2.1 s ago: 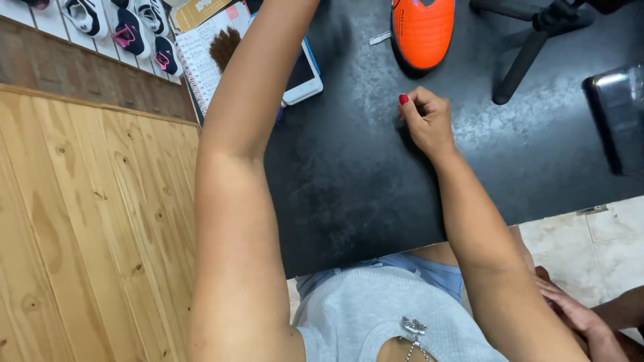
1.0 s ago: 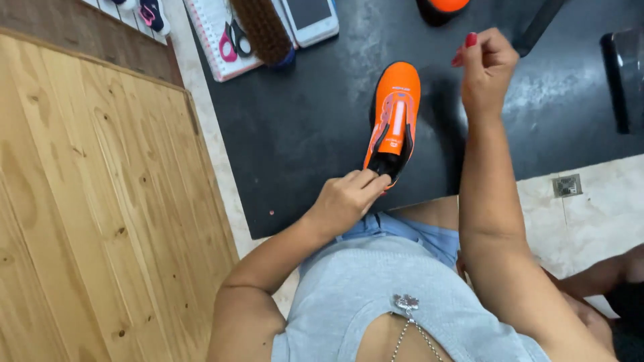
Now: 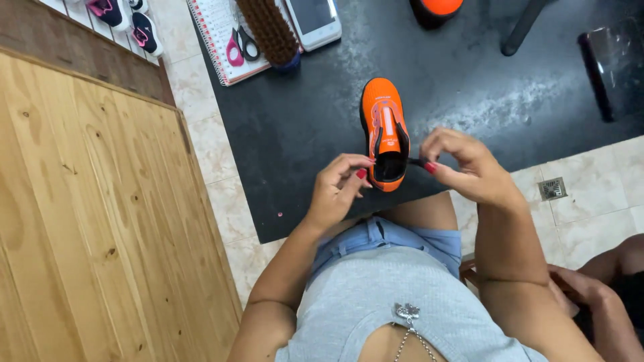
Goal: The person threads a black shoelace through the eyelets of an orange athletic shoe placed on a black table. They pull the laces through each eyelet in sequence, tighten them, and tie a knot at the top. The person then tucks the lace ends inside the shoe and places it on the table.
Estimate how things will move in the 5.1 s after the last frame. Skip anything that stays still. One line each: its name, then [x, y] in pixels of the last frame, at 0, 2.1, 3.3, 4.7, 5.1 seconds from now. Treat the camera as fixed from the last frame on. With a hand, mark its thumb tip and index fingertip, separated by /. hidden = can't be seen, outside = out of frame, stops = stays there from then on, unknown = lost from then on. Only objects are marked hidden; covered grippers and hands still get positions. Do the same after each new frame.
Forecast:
black shoelace: [415, 162] [384, 116] [381, 94] [377, 91] [401, 100]
left hand: [373, 178]/[378, 165] [257, 122]/[255, 117] [372, 108]/[371, 99] [389, 141]/[365, 116] [383, 140]/[359, 129]
right hand: [417, 170]/[423, 171] [585, 105]/[582, 76] [382, 119]/[391, 117] [385, 118]/[389, 116] [491, 104]/[490, 102]

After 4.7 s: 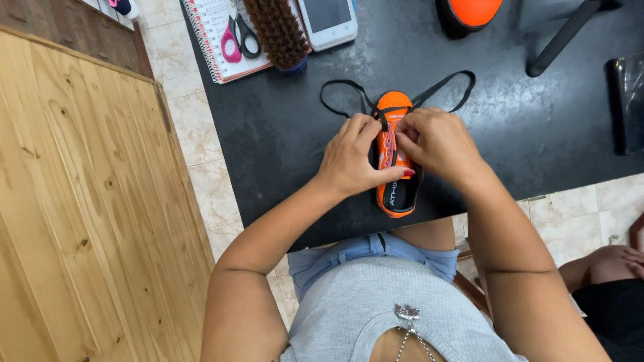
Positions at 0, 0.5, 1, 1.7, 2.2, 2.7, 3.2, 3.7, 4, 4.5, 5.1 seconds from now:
small orange athletic shoe: [396, 154] [400, 154] [409, 155] [409, 155] [408, 158] [405, 157] [405, 157] [402, 160] [404, 165] [407, 166] [410, 162]
black shoelace: [395, 109] [420, 121] [444, 131] [442, 110] [436, 110] [434, 107] [435, 104] [427, 106] [430, 110] [434, 108] [435, 138]
left hand: [406, 168]/[381, 135] [398, 163]/[373, 148] [461, 223]/[479, 211] [343, 146]/[352, 137] [415, 144]/[412, 142] [412, 142]/[410, 136] [407, 141]/[407, 137] [403, 142]/[402, 140] [404, 143]/[402, 143] [411, 158]/[403, 160] [434, 270]/[430, 269]
right hand: [399, 136]/[404, 134] [520, 139]/[518, 136] [486, 207]/[489, 206] [515, 148]/[521, 133] [423, 124]/[433, 109] [416, 125]/[424, 111] [413, 131]/[417, 115] [412, 131]/[417, 116] [411, 144]/[415, 120] [401, 190]/[419, 133] [414, 192]/[444, 141]

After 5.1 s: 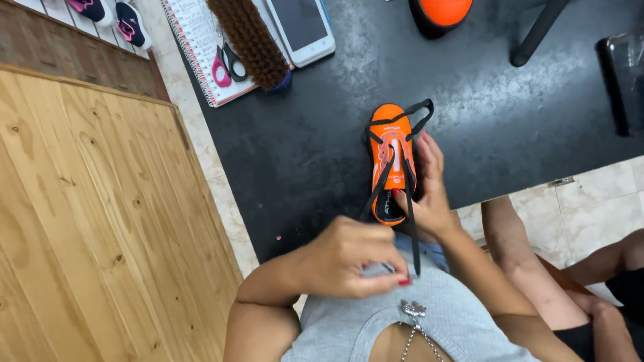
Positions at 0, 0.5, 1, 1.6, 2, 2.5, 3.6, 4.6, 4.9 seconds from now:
black shoelace: [401, 141] [390, 142] [397, 135] [416, 119] [413, 120] [410, 124] [400, 140] [389, 157] [390, 156]
left hand: [407, 269]/[404, 268] [394, 205]/[394, 205] [373, 145]/[390, 146] [382, 143]/[400, 116] [388, 158]/[391, 144] [383, 160]/[383, 154] [398, 196]/[400, 192] [346, 176]/[351, 172] [385, 193]/[369, 164]
right hand: [399, 192]/[425, 139] [404, 219]/[394, 194] [410, 159]/[397, 171] [391, 160]/[379, 172] [397, 158]/[386, 171] [395, 160]/[382, 172] [414, 118]/[408, 94] [413, 118]/[407, 118] [408, 136]/[405, 133]

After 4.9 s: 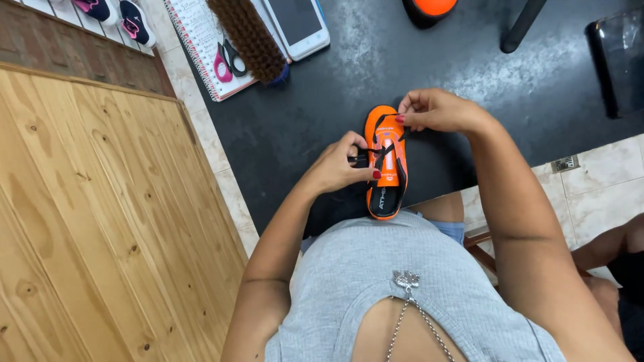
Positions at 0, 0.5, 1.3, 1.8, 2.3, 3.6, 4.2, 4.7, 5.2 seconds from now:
left hand: [379, 176]/[365, 149] [381, 174]/[367, 184] [382, 172]/[367, 187] [384, 175]/[370, 189] [380, 182]/[366, 196] [375, 193]/[358, 208] [372, 197]/[350, 213] [375, 197]/[356, 211] [379, 202]/[359, 205]
right hand: [402, 121]/[400, 119] [404, 132]/[400, 139] [387, 127]/[388, 136] [371, 130]/[378, 138] [380, 129]/[397, 139] [382, 117]/[386, 135] [380, 115]/[381, 132] [382, 143]/[382, 136] [387, 174]/[380, 171]

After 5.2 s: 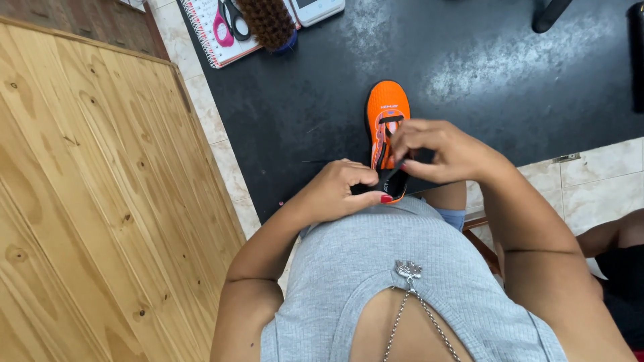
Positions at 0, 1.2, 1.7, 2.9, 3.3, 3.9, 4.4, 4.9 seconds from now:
black shoelace: [388, 131] hidden [411, 130] [400, 126] [404, 123] [399, 124] stops
left hand: [389, 195]/[367, 197] [322, 151]/[321, 144] [399, 131]/[399, 129] [402, 138]/[399, 133] [401, 140]/[398, 138] [399, 139]/[396, 138] [399, 141]/[396, 139] [390, 141]/[386, 143]

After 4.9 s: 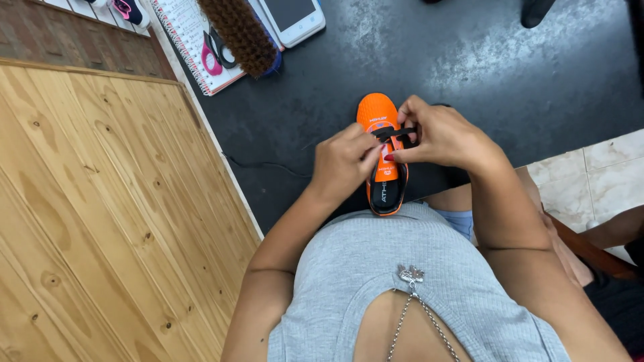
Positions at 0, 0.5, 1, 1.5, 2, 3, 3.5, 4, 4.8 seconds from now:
small orange athletic shoe: [383, 154] [383, 153] [380, 154] [371, 153] [371, 153] [371, 155] [367, 152] stops
black shoelace: [388, 133] [375, 141] [371, 143] [356, 148] [387, 139] [374, 140] [361, 141] [363, 139] [370, 134]
left hand: [378, 146]/[374, 149] [227, 187]/[221, 187] [188, 221]/[175, 228] [213, 291]/[211, 293] [361, 152]/[359, 138] [316, 167]/[325, 183] [127, 241]/[156, 253] [323, 165]/[324, 159] [366, 135]/[363, 132]
right hand: [393, 159]/[402, 124] [395, 157]/[400, 120] [394, 157]/[394, 121] [370, 187]/[354, 168] [567, 144]/[575, 146] [393, 151]/[386, 140] [393, 148]/[383, 136] [386, 147]/[388, 144] [386, 145]/[384, 140]

